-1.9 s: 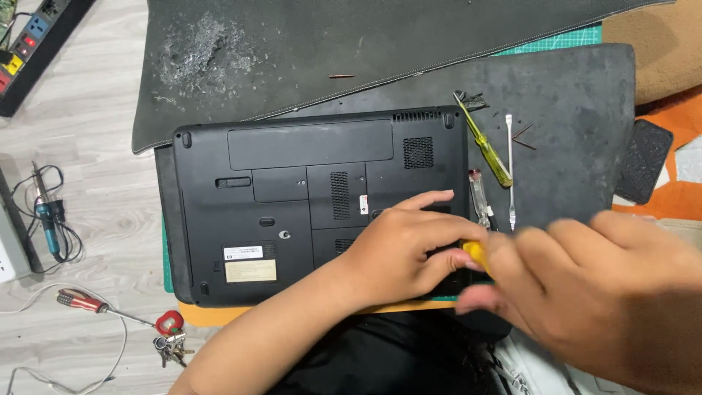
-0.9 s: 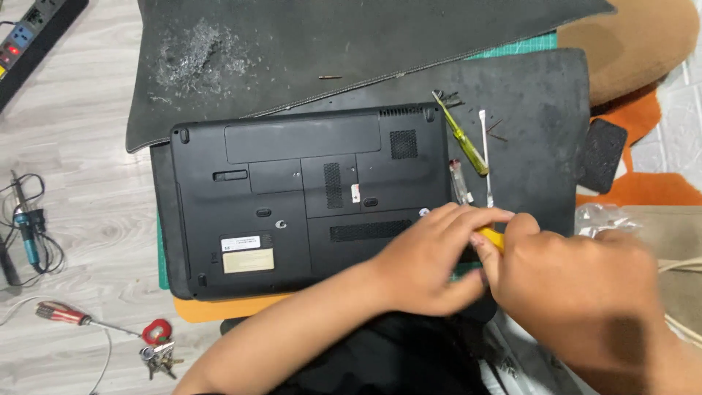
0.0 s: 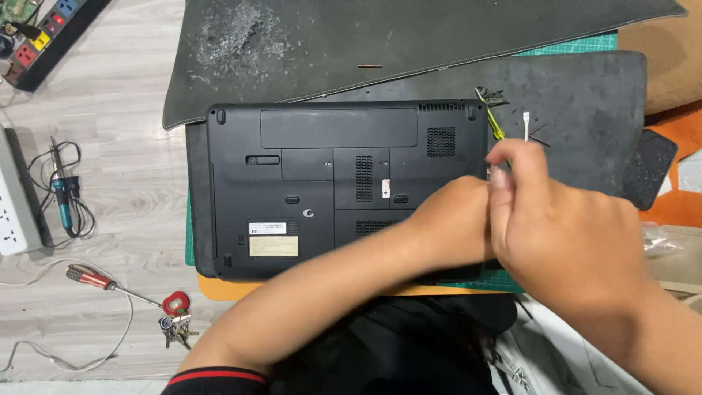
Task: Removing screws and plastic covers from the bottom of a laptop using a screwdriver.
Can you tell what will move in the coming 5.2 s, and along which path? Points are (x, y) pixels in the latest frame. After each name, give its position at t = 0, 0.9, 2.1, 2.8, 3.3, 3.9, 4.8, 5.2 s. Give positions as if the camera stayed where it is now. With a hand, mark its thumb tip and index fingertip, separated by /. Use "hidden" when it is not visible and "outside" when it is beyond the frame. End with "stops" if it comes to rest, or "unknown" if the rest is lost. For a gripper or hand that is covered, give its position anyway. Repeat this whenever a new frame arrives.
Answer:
yellow-handled screwdriver: (503, 237) (470, 209) (525, 255) (535, 235) (533, 229) (530, 238) (526, 236) (521, 233)
left hand: (506, 223)/(496, 231) (513, 204)/(476, 218) (533, 262)/(525, 258) (513, 238)/(547, 216) (504, 253)/(533, 214) (509, 234)/(532, 234) (505, 240)/(529, 232) (501, 248)/(534, 223)
right hand: (505, 179)/(511, 160) (621, 196)/(645, 189) (543, 258)/(535, 243) (520, 241)/(538, 230) (522, 238)/(581, 223) (511, 241)/(558, 229) (499, 238)/(575, 237) (532, 247)/(553, 227)

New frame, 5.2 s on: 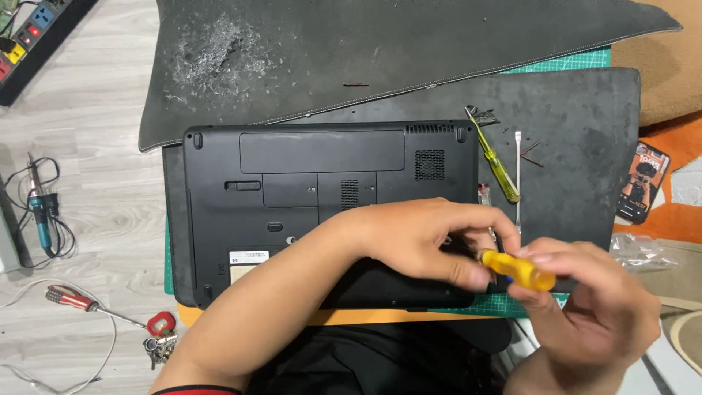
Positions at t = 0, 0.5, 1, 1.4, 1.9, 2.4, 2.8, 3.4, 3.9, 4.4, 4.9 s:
yellow-handled screwdriver: (506, 266) (505, 271) (590, 299) (570, 302) (538, 315) (531, 326) (526, 331) (532, 333) (496, 317) (493, 320) (478, 325)
left hand: (485, 283)/(519, 256) (486, 284)/(514, 252) (463, 268)/(481, 234) (441, 303)/(460, 278) (439, 299)/(461, 277) (441, 296)/(459, 269) (441, 294)/(457, 270) (442, 293)/(457, 268) (442, 296)/(457, 268) (440, 300)/(456, 272) (438, 299)/(452, 272)
right hand: (517, 280)/(539, 259) (516, 286)/(533, 266) (641, 346)/(617, 292) (611, 301)/(589, 282) (562, 321)/(557, 304) (546, 339)/(547, 314) (539, 339)/(545, 321) (545, 343)/(552, 326) (488, 327)/(485, 301) (535, 358)/(480, 332) (465, 340)/(527, 363)

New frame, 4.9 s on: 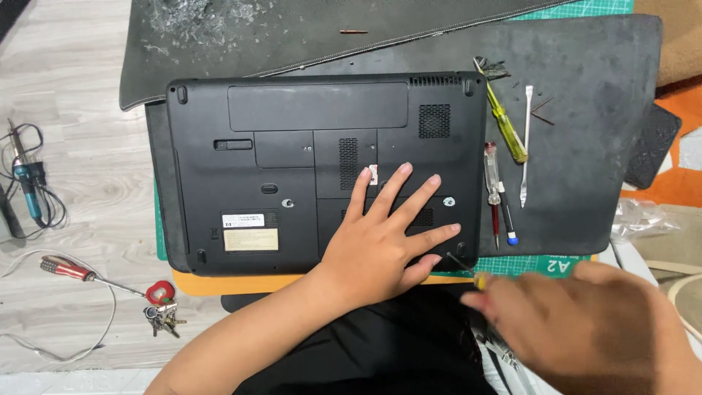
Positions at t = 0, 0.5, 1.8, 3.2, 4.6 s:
yellow-handled screwdriver: (482, 281) (491, 307) (505, 286) (529, 278) (266, 393)
left hand: (440, 257)/(456, 229) (494, 277)/(499, 275) (478, 278)/(490, 272) (487, 274)/(502, 252) (314, 322)/(329, 324)
right hand: (468, 296)/(531, 317) (496, 317)/(500, 305) (487, 300)/(508, 276) (483, 283)/(553, 272) (425, 307)/(423, 310)

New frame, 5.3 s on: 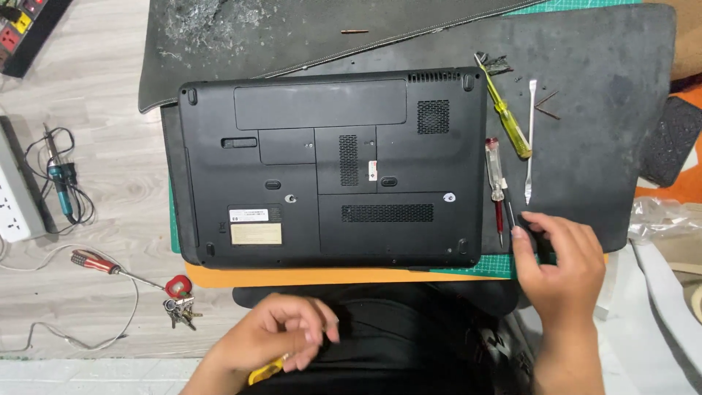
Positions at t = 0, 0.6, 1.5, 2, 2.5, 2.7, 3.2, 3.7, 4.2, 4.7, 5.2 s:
yellow-handled screwdriver: (274, 366) (389, 337) (536, 265) (502, 284) (493, 273) (468, 259) (474, 281) (496, 271) (497, 262) (488, 292) (502, 284)
left hand: (317, 337)/(316, 341) (372, 299)/(378, 266) (425, 259)/(441, 246) (425, 257)/(440, 245) (421, 257)/(441, 247) (422, 259)/(440, 247) (446, 255)/(461, 262) (483, 263)/(490, 252) (479, 287)/(503, 247) (439, 263)/(478, 292) (479, 259)/(501, 266)
right hand: (525, 227)/(526, 218) (402, 365)/(385, 358) (518, 253)/(599, 265) (494, 286)/(499, 286) (503, 285)/(504, 299) (480, 266)/(473, 273) (439, 315)/(459, 248) (466, 272)/(501, 249) (497, 269)/(516, 254) (508, 310)/(496, 307) (481, 291)/(499, 274)

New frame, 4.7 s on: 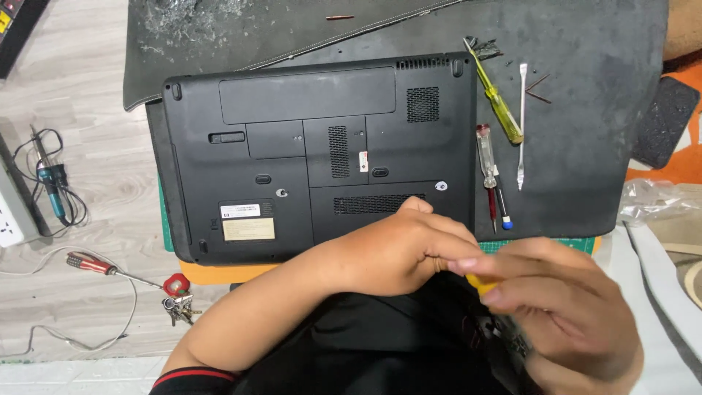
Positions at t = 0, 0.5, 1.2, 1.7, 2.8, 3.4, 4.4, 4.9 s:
yellow-handled screwdriver: (479, 282) (494, 274) (501, 274) (491, 262) (504, 285) (473, 279) (520, 300) (510, 293)
left hand: (431, 255)/(471, 282) (471, 250)/(493, 257) (451, 249)/(472, 265) (471, 258)/(493, 251) (303, 226)/(301, 210) (359, 257)/(363, 237) (508, 289)/(558, 288) (496, 283)/(540, 279)
right hand: (499, 299)/(487, 297) (473, 282)/(490, 264) (490, 298)/(468, 256) (471, 305)/(476, 247) (478, 328)/(479, 281) (446, 284)/(440, 250) (479, 293)/(478, 273) (479, 290)/(477, 270)

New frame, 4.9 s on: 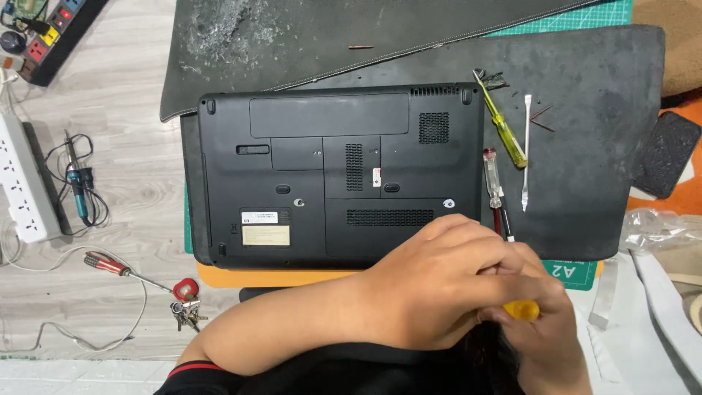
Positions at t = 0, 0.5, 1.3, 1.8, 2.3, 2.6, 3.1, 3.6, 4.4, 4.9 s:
yellow-handled screwdriver: (513, 306) (504, 295) (508, 307) (514, 308) (506, 296) (507, 291) (507, 259) (494, 266) (501, 290) (492, 282)
left hand: (500, 295)/(541, 292) (491, 288)/(540, 279) (510, 311)/(521, 293) (515, 317)/(525, 295) (517, 332)/(517, 277) (492, 293)/(522, 283) (490, 256)/(517, 257) (482, 260)/(501, 263) (484, 279)/(486, 269) (487, 287)/(506, 273)
right hand: (484, 303)/(483, 285) (479, 299)/(481, 259) (479, 304)/(491, 265) (496, 312)/(512, 287) (490, 311)/(508, 293) (481, 288)/(471, 266) (490, 269)/(476, 245) (458, 288)/(465, 239) (465, 284)/(489, 270) (483, 280)/(459, 262)

